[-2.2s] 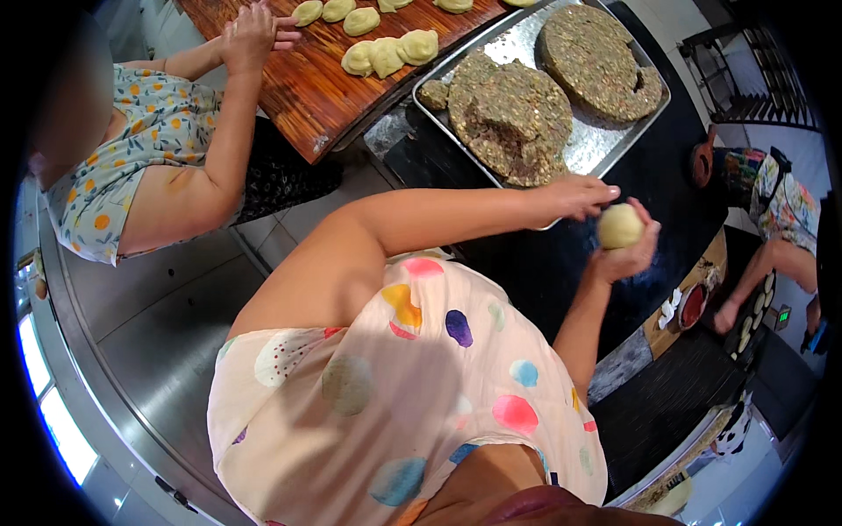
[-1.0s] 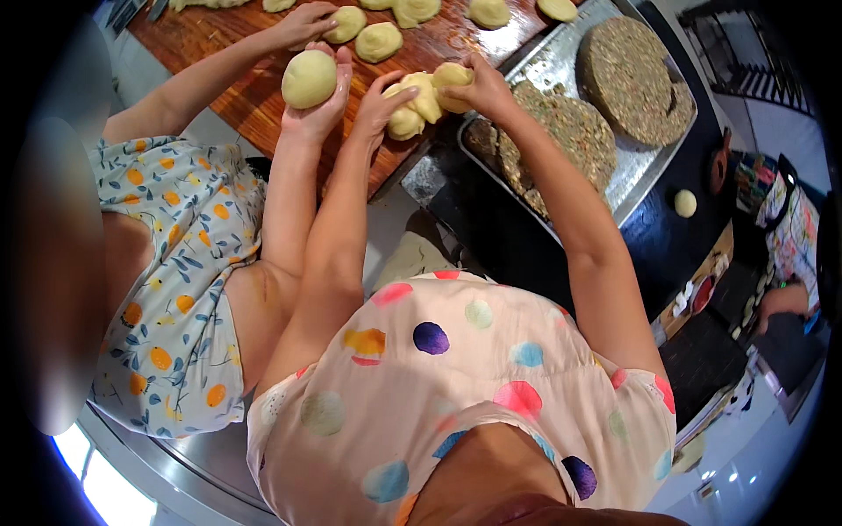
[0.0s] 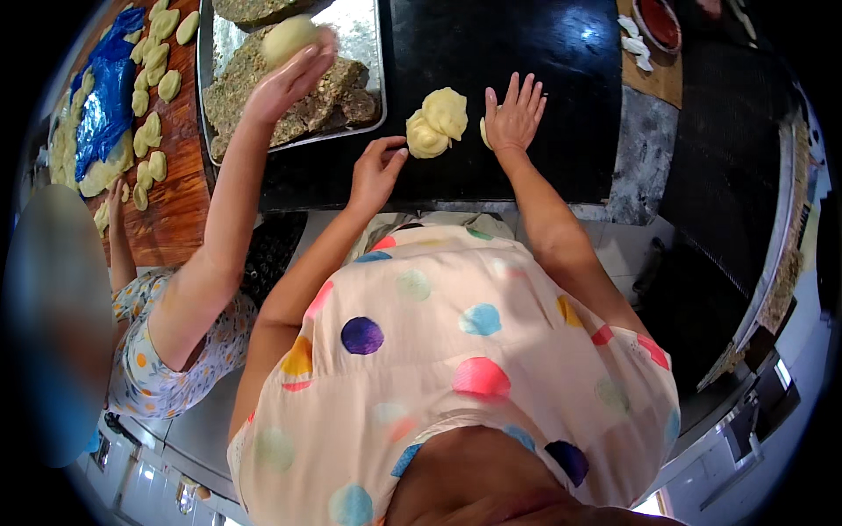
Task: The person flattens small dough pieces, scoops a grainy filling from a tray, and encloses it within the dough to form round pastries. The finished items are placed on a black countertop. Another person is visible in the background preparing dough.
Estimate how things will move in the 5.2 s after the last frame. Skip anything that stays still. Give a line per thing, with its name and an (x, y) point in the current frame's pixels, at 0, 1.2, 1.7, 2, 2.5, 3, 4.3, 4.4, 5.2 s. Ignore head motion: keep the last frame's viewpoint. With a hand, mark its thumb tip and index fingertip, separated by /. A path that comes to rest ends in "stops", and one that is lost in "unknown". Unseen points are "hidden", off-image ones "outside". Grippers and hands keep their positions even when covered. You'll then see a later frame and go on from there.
pale yellow dough piece: (489, 130) (507, 114) (338, 155) (285, 181) (290, 160) (272, 127) (287, 68) (288, 70) (273, 72)
lump of grainy filling: hidden hidden hidden (311, 79) (316, 90) (294, 111) (302, 67) (304, 67) (298, 76)
left hand: (404, 151)/(400, 138) (393, 150)/(403, 148) (330, 136)/(352, 121) (277, 171)/(290, 157) (283, 151)/(298, 138) (264, 109)/(288, 90) (269, 47)/(302, 42) (256, 48)/(304, 39) (265, 51)/(288, 45)
right hand: (491, 88)/(520, 71) (513, 98)/(524, 102) (359, 122)/(364, 97) (307, 97)/(301, 52) (327, 105)/(303, 77) (300, 137)/(278, 94) outside/(313, 5) outside/(307, 9) (287, 38)/(290, 33)

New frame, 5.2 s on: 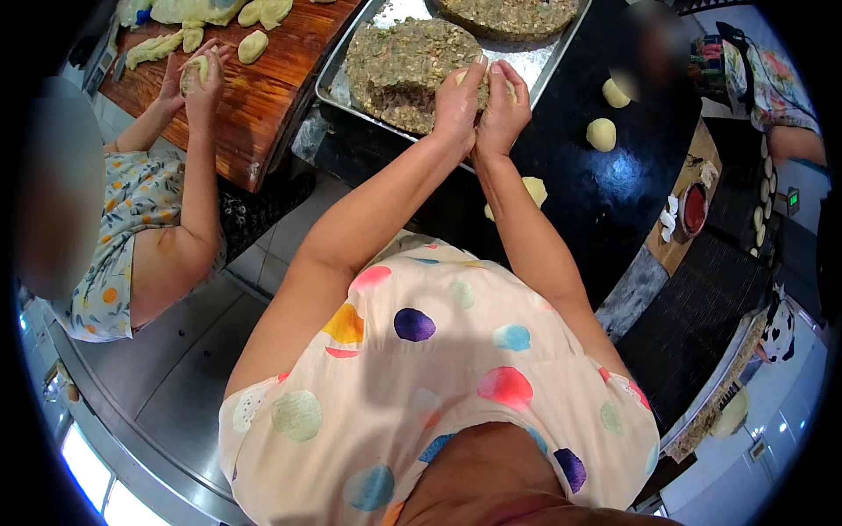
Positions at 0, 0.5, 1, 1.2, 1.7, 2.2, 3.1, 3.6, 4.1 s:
pale yellow dough piece: (483, 89) (474, 106) (492, 95) (485, 92) (479, 98) (471, 92) (477, 105) (507, 124) (507, 161)
lump of grainy filling: (479, 101) (472, 102) (492, 89) (480, 88) hidden hidden (484, 93) (512, 126) (511, 156)
left hand: (475, 60)/(485, 69) (456, 57)/(482, 79) (464, 40)/(497, 65) (471, 60)/(490, 69) (483, 62)/(490, 88) (462, 59)/(478, 61) (485, 54)/(495, 61) (516, 115)/(525, 101) (524, 154)/(537, 143)
right hand: (500, 69)/(498, 64) (506, 67)/(482, 66) (530, 71)/(502, 60) (496, 68)/(492, 62) (502, 74)/(480, 73) (480, 65)/(480, 56) (456, 117)/(498, 63) (465, 138)/(525, 81) (473, 181)/(527, 105)

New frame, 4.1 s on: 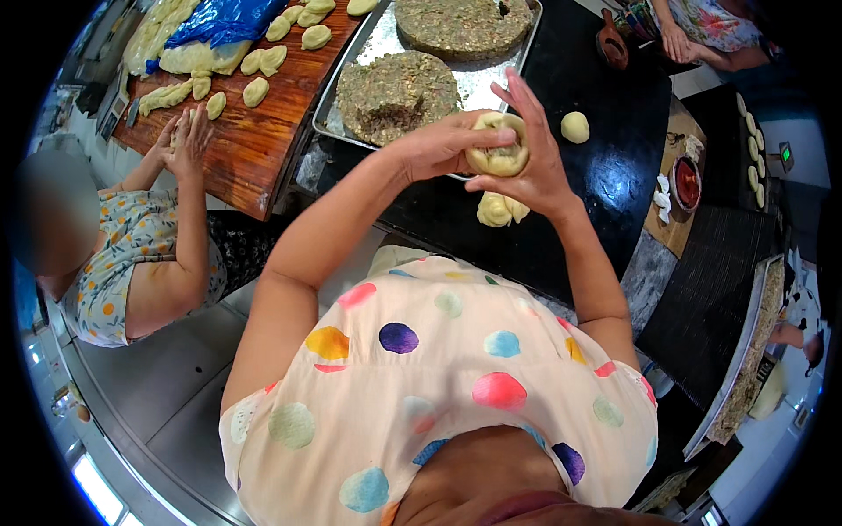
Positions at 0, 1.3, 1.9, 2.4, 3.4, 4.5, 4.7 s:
pale yellow dough piece: (497, 145) (552, 160) (578, 202) (574, 208) (529, 200) (538, 104) (538, 104)
lump of grainy filling: (500, 139) (569, 164) hidden hidden hidden hidden hidden
left hand: (512, 134)/(522, 130) (550, 81)/(562, 92) (584, 145)/(609, 171) (598, 140)/(616, 189) (524, 154)/(537, 173) (479, 213)/(476, 213) (476, 213)/(474, 214)
right hand: (469, 168)/(505, 85) (533, 160)/(559, 133) (591, 184)/(601, 184) (589, 186)/(602, 169) (537, 186)/(541, 177) (513, 188)/(514, 169) (514, 201)/(515, 185)

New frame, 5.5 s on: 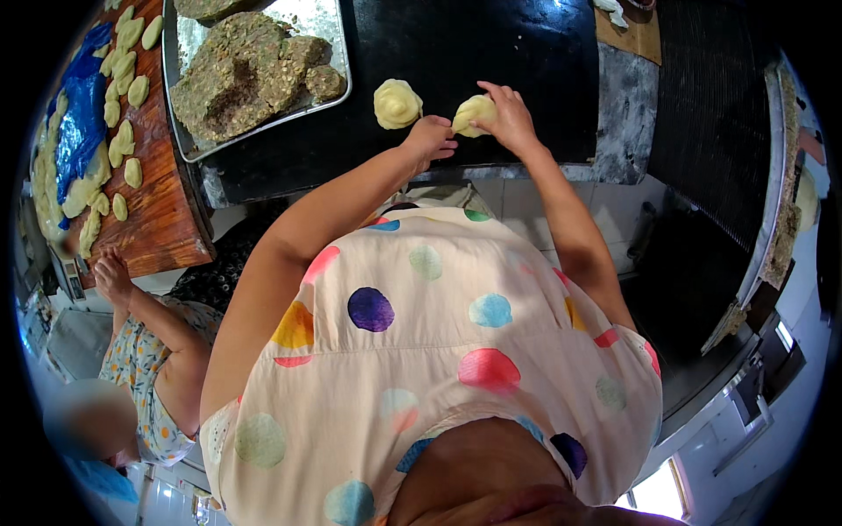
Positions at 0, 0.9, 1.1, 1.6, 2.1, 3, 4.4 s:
pale yellow dough piece: (474, 116) (463, 103) (465, 99) (469, 88) (482, 87) (437, 66) (204, 94)
left hand: (454, 132)/(452, 124) (454, 100)/(464, 88) (445, 94)/(452, 81) (390, 108)/(400, 105) (394, 109)/(405, 107) (380, 60)/(416, 69) (187, 95)/(213, 79)
right hand: (479, 119)/(482, 88) (471, 64)/(500, 49) unknown

